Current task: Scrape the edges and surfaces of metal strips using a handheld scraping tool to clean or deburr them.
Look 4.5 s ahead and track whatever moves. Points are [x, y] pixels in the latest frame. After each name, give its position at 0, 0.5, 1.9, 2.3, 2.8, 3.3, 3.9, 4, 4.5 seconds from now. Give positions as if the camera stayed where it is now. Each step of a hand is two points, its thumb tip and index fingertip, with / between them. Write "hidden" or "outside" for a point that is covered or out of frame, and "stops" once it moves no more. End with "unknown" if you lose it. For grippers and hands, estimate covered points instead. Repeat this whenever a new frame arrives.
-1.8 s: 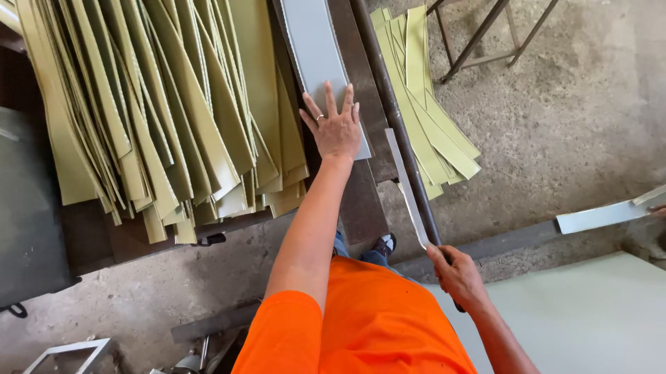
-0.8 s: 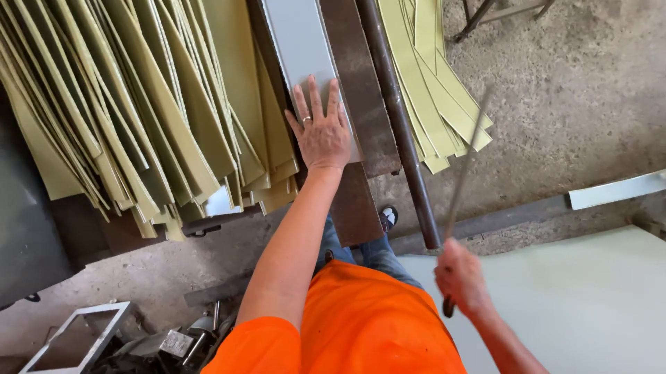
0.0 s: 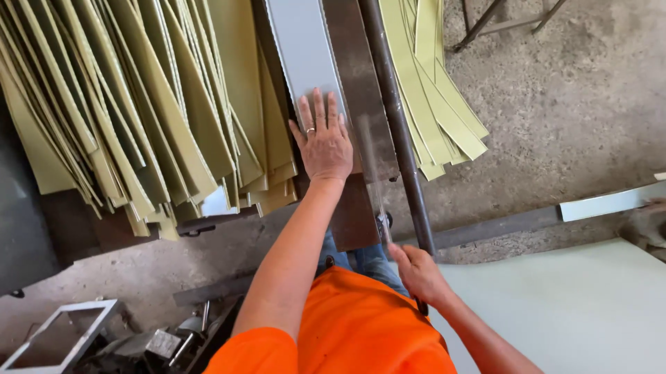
curved gray metal strip: [308, 62] [307, 62] [302, 44] [301, 40] [308, 51] [307, 52] [320, 92] stops
long flat scraper with black handle: [383, 220] [437, 178] [407, 214] [405, 181] [413, 185] [389, 165] [451, 238] [448, 244] [433, 192]
left hand: [341, 120]/[330, 93] [344, 125]/[333, 97] [338, 124]/[332, 91] [327, 84]/[321, 55] [330, 96]/[321, 66] [330, 101]/[322, 72] [353, 142]/[345, 115] [351, 134]/[345, 105] [335, 118]/[330, 89]
right hand: [393, 248]/[403, 268] [440, 196]/[435, 224] [412, 212]/[407, 240] [409, 216]/[408, 243] [409, 190]/[411, 220] [386, 162]/[384, 190] [438, 278]/[440, 299] [435, 292]/[437, 309] [430, 233]/[420, 264]

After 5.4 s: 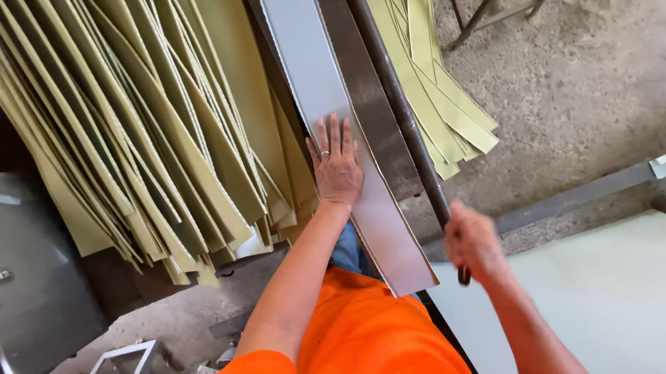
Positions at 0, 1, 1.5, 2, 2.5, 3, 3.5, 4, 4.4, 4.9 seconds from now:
curved gray metal strip: [333, 130] [327, 127] [334, 138] [355, 186] [362, 225] [360, 218] [358, 210] [359, 198] [360, 196] [366, 201]
long flat scraper with black handle: [458, 208] [449, 166] [387, 170] [473, 245] [490, 279] [453, 261] [428, 275] [470, 191] [422, 241] [422, 197]
left hand: [354, 151]/[344, 125] [336, 103]/[327, 75] [338, 106]/[327, 80] [361, 164]/[345, 140] [370, 189]/[359, 162] [368, 192]/[358, 164] [369, 192]/[361, 163] [348, 139]/[338, 111] stops
right hand: [458, 204]/[459, 236] [436, 168]/[436, 203] [391, 202]/[405, 228] [450, 291]/[474, 302] [483, 321]/[495, 326] [456, 302]/[463, 328] [453, 275]/[455, 301] [459, 245]/[454, 273] [443, 233]/[438, 258] [418, 228]/[425, 259]

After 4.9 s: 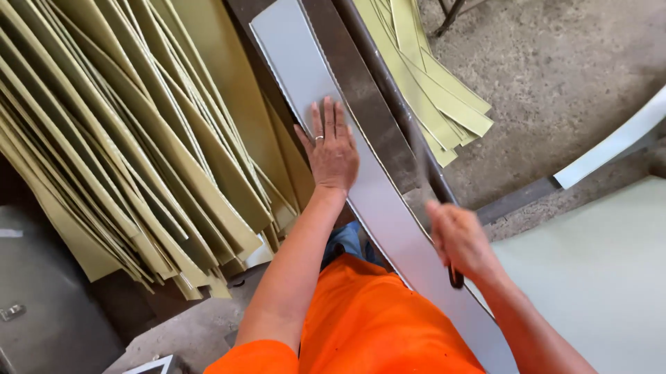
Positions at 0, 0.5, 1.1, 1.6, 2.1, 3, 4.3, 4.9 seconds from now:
curved gray metal strip: [369, 192] [371, 202] [374, 197] [372, 194] [373, 197] [362, 197] [375, 206] [361, 169]
long flat scraper with black handle: [425, 182] [412, 159] [449, 117] [431, 150] [399, 134] [381, 113] [413, 192] [453, 159]
left hand: [347, 134]/[334, 109] [320, 93]/[306, 67] [316, 83]/[303, 53] [315, 83]/[303, 52] [316, 82]/[302, 53] [299, 69]/[287, 41] [303, 69]/[291, 40] [393, 250]/[380, 250]
right hand: [423, 213]/[433, 243] [422, 196]/[431, 225] [438, 151]/[435, 186] [420, 145]/[426, 179] [399, 137]/[402, 172] [384, 128]/[392, 161] [417, 227]/[433, 248] [422, 204]/[437, 212]

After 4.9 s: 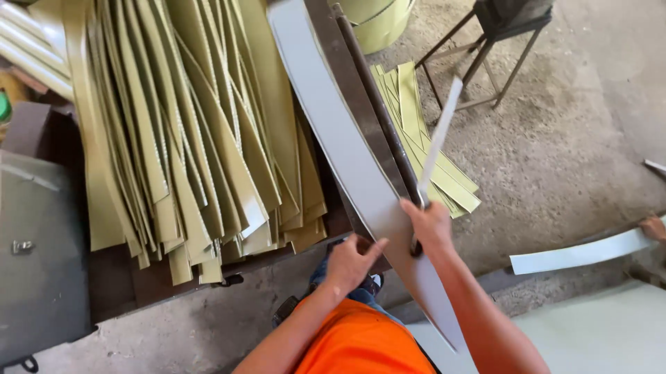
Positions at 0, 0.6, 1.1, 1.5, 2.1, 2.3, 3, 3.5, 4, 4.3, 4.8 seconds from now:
curved gray metal strip: [359, 166] [313, 123] [321, 131] [328, 128] [331, 127] [328, 129] [331, 137] [333, 138] [332, 136] [329, 136] [325, 136]
long flat scraper with black handle: [429, 168] [383, 212] [402, 181] [382, 171] [390, 183] [381, 210] [403, 215] [403, 222] [397, 224] [381, 171] [364, 158]
left hand: [377, 234]/[365, 241] [340, 186]/[332, 195] [337, 167]/[328, 181] [338, 164]/[326, 180] [338, 166]/[327, 178] [339, 163]/[330, 181] [338, 165]/[329, 181] [337, 164]/[330, 174] [342, 170]/[335, 184] [349, 181]/[308, 159] [349, 182]/[316, 134]
right hand: [404, 204]/[415, 217] [391, 249]/[401, 255] [403, 237]/[414, 253] [390, 216]/[398, 228] [400, 223]/[411, 237] [393, 251]/[409, 261] [403, 268]/[420, 279] [409, 263]/[423, 278] [400, 263]/[416, 272] [390, 231]/[402, 242] [375, 193]/[390, 202]

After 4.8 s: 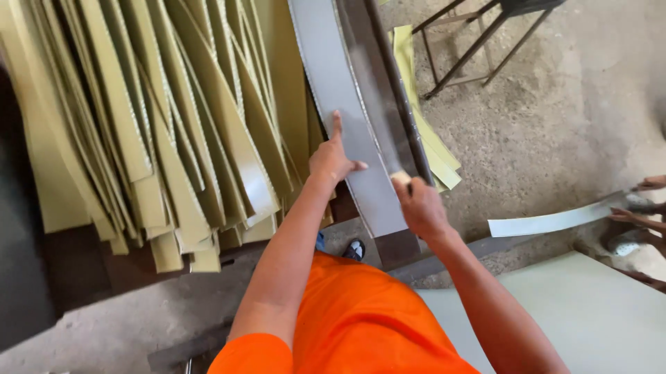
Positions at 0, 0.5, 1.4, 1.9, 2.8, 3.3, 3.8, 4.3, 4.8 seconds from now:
curved gray metal strip: [343, 109] [344, 107] [356, 142] [357, 139] [359, 154] [367, 149] [367, 148] [369, 158] [370, 158]
long flat scraper with black handle: [387, 140] [426, 126] [403, 141] [417, 106] [389, 151] [423, 97] [409, 94] [391, 121] [398, 92]
left hand: [366, 166]/[332, 105] [367, 164]/[335, 104] [361, 175]/[332, 109] [360, 159]/[337, 79] [359, 159]/[338, 79] [353, 127]/[339, 41] [355, 131]/[334, 47] [355, 130]/[335, 48] [348, 101]/[331, 14]
right hand: [397, 182]/[410, 192] [417, 187]/[427, 199] [412, 203]/[422, 215] [417, 162]/[427, 178] [399, 192]/[413, 203] [422, 159]/[428, 175] [409, 150]/[416, 167] [394, 164]/[408, 178] [402, 142]/[414, 162]

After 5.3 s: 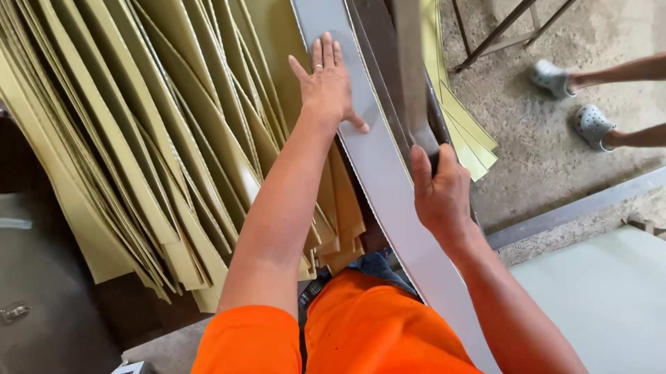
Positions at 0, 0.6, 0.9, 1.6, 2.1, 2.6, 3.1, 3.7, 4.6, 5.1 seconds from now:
curved gray metal strip: [387, 187] [394, 185] [393, 191] [393, 194] [398, 193] [406, 226] [350, 321] [347, 117] [354, 132] [356, 134]
long flat scraper with black handle: [414, 93] [394, 125] [382, 97] [391, 58] [412, 135] [492, 236] [502, 209] [454, 236] [443, 236] [464, 289]
left hand: [361, 138]/[332, 41] [352, 120]/[326, 25] [351, 124]/[325, 28] [352, 124]/[327, 29] [354, 125]/[330, 35] [376, 167]/[396, 98] [270, 314]/[238, 333] [325, 150]/[326, 165] [391, 183]/[388, 155] [389, 183]/[388, 157]
right hand: [413, 150]/[430, 169] [404, 171]/[419, 182] [394, 135]/[411, 149] [388, 102]/[406, 120] [423, 174]/[437, 187] [461, 284]/[474, 301] [498, 274]/[512, 272] [460, 292]/[471, 300] [468, 284]/[466, 286] [474, 306]/[478, 325]

